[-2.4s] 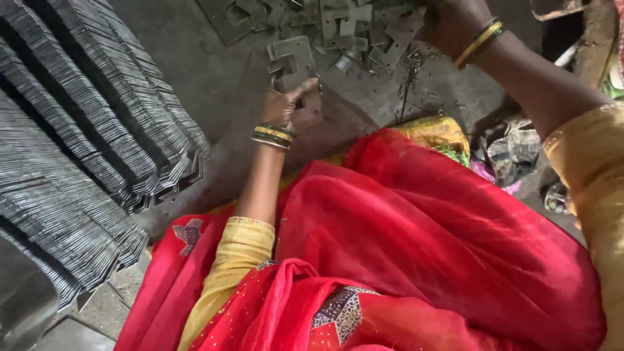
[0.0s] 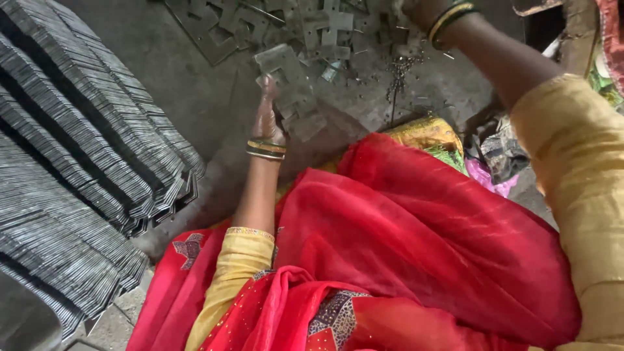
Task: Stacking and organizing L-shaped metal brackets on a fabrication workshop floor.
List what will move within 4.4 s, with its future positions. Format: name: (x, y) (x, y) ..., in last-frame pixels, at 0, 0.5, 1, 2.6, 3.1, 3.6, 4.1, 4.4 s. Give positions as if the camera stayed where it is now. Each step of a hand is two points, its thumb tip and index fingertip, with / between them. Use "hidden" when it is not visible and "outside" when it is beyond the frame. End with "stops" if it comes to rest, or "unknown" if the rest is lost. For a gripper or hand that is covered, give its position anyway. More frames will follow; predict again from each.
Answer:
stack of notched metal brackets: (290, 90) (296, 95) (298, 104) (295, 97) (283, 95) (272, 95) (274, 100) (275, 100)
left hand: (263, 80)/(278, 71) (262, 76)/(297, 71) (290, 89)/(305, 90) (287, 86)/(302, 82) (263, 86)/(284, 80) (248, 84)/(267, 76) (258, 89)/(277, 84) (251, 84)/(271, 77)
right hand: (404, 19)/(415, 9) (379, 31)/(380, 15) (392, 46)/(393, 19) (384, 34)/(389, 19) (383, 20)/(395, 7) (329, 16)/(334, 13) (346, 25)/(343, 4) (328, 27)/(328, 17)

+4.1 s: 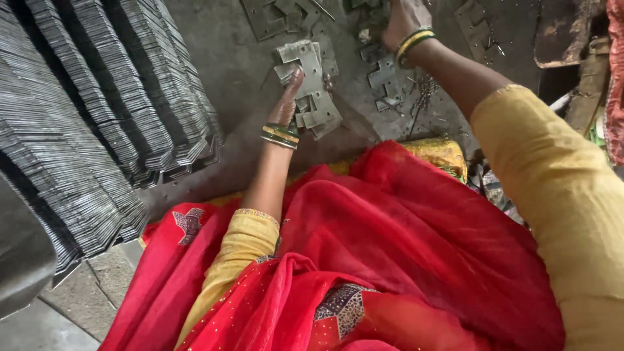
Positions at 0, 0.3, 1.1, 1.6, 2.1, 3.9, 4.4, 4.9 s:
stack of notched metal brackets: (308, 86) (310, 86) (315, 90) (307, 95) (309, 81) (287, 66) (291, 75) (293, 75)
notched metal bracket: (381, 72) (381, 72) (332, 60) hidden hidden hidden hidden hidden
left hand: (296, 72)/(313, 71) (292, 64)/(310, 62) (294, 72)/(311, 71) (303, 83)/(311, 78) (289, 63)/(305, 59) (278, 73)/(286, 66) (278, 67)/(291, 63) (285, 77)/(296, 70)
right hand: (392, 26)/(393, 4) (377, 23)/(379, 13) (378, 47)/(381, 23) (402, 33)/(409, 5) (370, 63)/(370, 55) (392, 2)/outside outside (404, 17)/(395, 10)

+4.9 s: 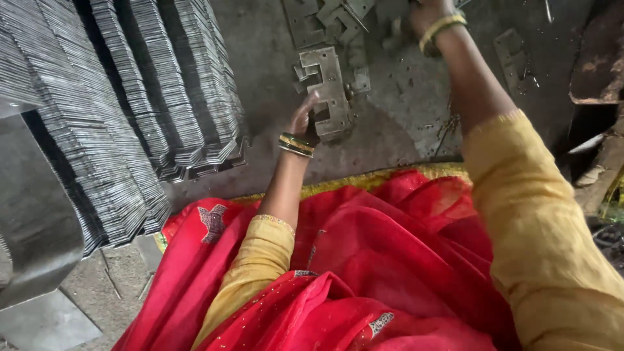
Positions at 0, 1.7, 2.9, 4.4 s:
left hand: (317, 94)/(328, 87) (306, 93)/(326, 86) (300, 83)/(321, 74) (304, 86)/(322, 81)
right hand: (436, 38)/(427, 30) (417, 25)/(436, 10) (398, 45)/(402, 8) (431, 25)/(435, 18)

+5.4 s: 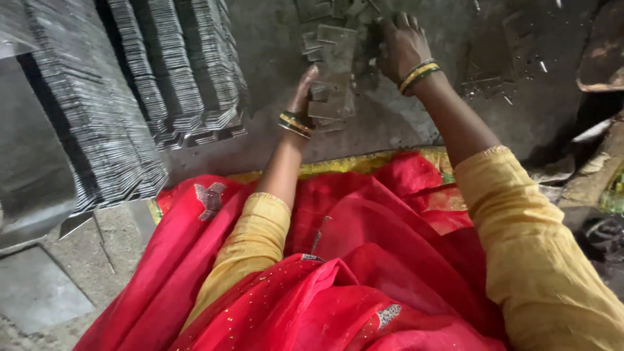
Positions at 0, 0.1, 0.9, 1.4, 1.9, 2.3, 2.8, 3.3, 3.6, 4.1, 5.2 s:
stack of notched metal brackets: (331, 78) (325, 79) (310, 79) (332, 88) (363, 97) (373, 88) (389, 92) (364, 83) (379, 81) (375, 85) (11, 220)
left hand: (312, 70)/(330, 67) (306, 70)/(326, 66) (270, 58)/(309, 50) (286, 63)/(326, 57) (341, 76)/(362, 77) (354, 82)/(365, 85) (366, 110)/(368, 78) (328, 67)/(325, 46) (334, 60)/(322, 35) (352, 56)/(357, 58) (23, 249)/outside
right hand: (382, 52)/(379, 28) (382, 59)/(381, 44) (467, 49)/(473, 41) (431, 102)/(428, 98) (432, 70)/(420, 61) (387, 83)/(397, 45) (365, 105)/(398, 65) (363, 101)/(395, 55) (363, 103)/(416, 49) (368, 113)/(397, 53) (136, 188)/(94, 124)

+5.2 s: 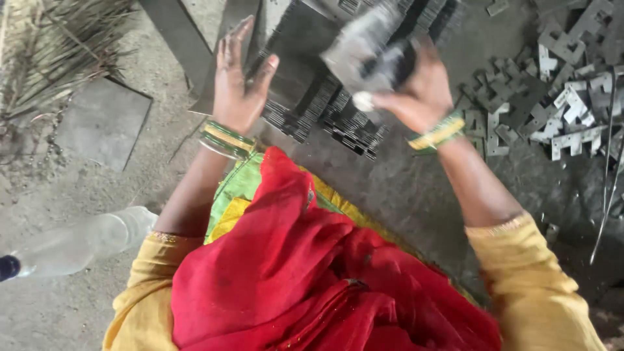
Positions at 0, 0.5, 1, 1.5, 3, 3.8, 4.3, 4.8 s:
stack of notched metal brackets: (369, 49) (305, 39) (326, 10) (329, 4) outside stops
long thin metal hook rod: (606, 185) (606, 185) (606, 185) (606, 185) (606, 185) outside (585, 73) (579, 115)
left hand: (273, 60)/(249, 24) (272, 82)/(247, 28) outside outside (367, 60)/outside (381, 71)/outside (384, 68)/outside (372, 59)/outside
right hand: (369, 98)/(403, 45) (299, 85)/(324, 22) (314, 61)/(393, 11) (319, 60)/(387, 19) (585, 235)/(607, 234) (598, 203)/(619, 201) (602, 65)/(617, 57) (538, 177)/(546, 171)

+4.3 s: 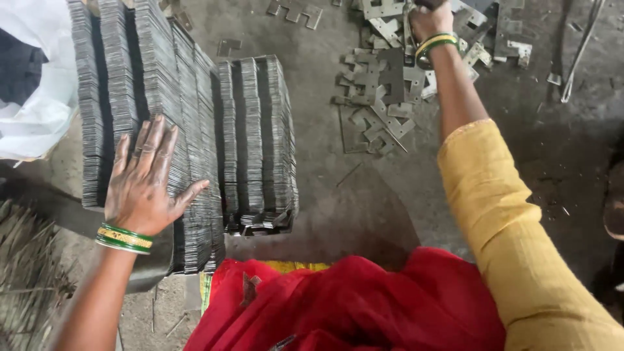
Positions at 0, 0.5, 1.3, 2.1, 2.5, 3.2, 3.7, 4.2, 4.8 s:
long thin metal hook rod: (408, 24) (425, 61) (359, 47) (354, 64) (352, 48) (403, 59) (400, 94) (489, 124) (453, 93)
heap of loose metal brackets: (419, 49) (413, 46) (425, 54) (414, 68) (419, 81) (411, 79) (407, 96) (404, 109) (403, 101)
right hand: (415, 9)/outside (444, 123)/(448, 112) (386, 90)/(386, 77) (406, 101)/(401, 87) (372, 66)/(370, 53) (439, 92)/(440, 82) (465, 145)/(463, 128) (542, 155)/(546, 143) (442, 123)/(459, 105)

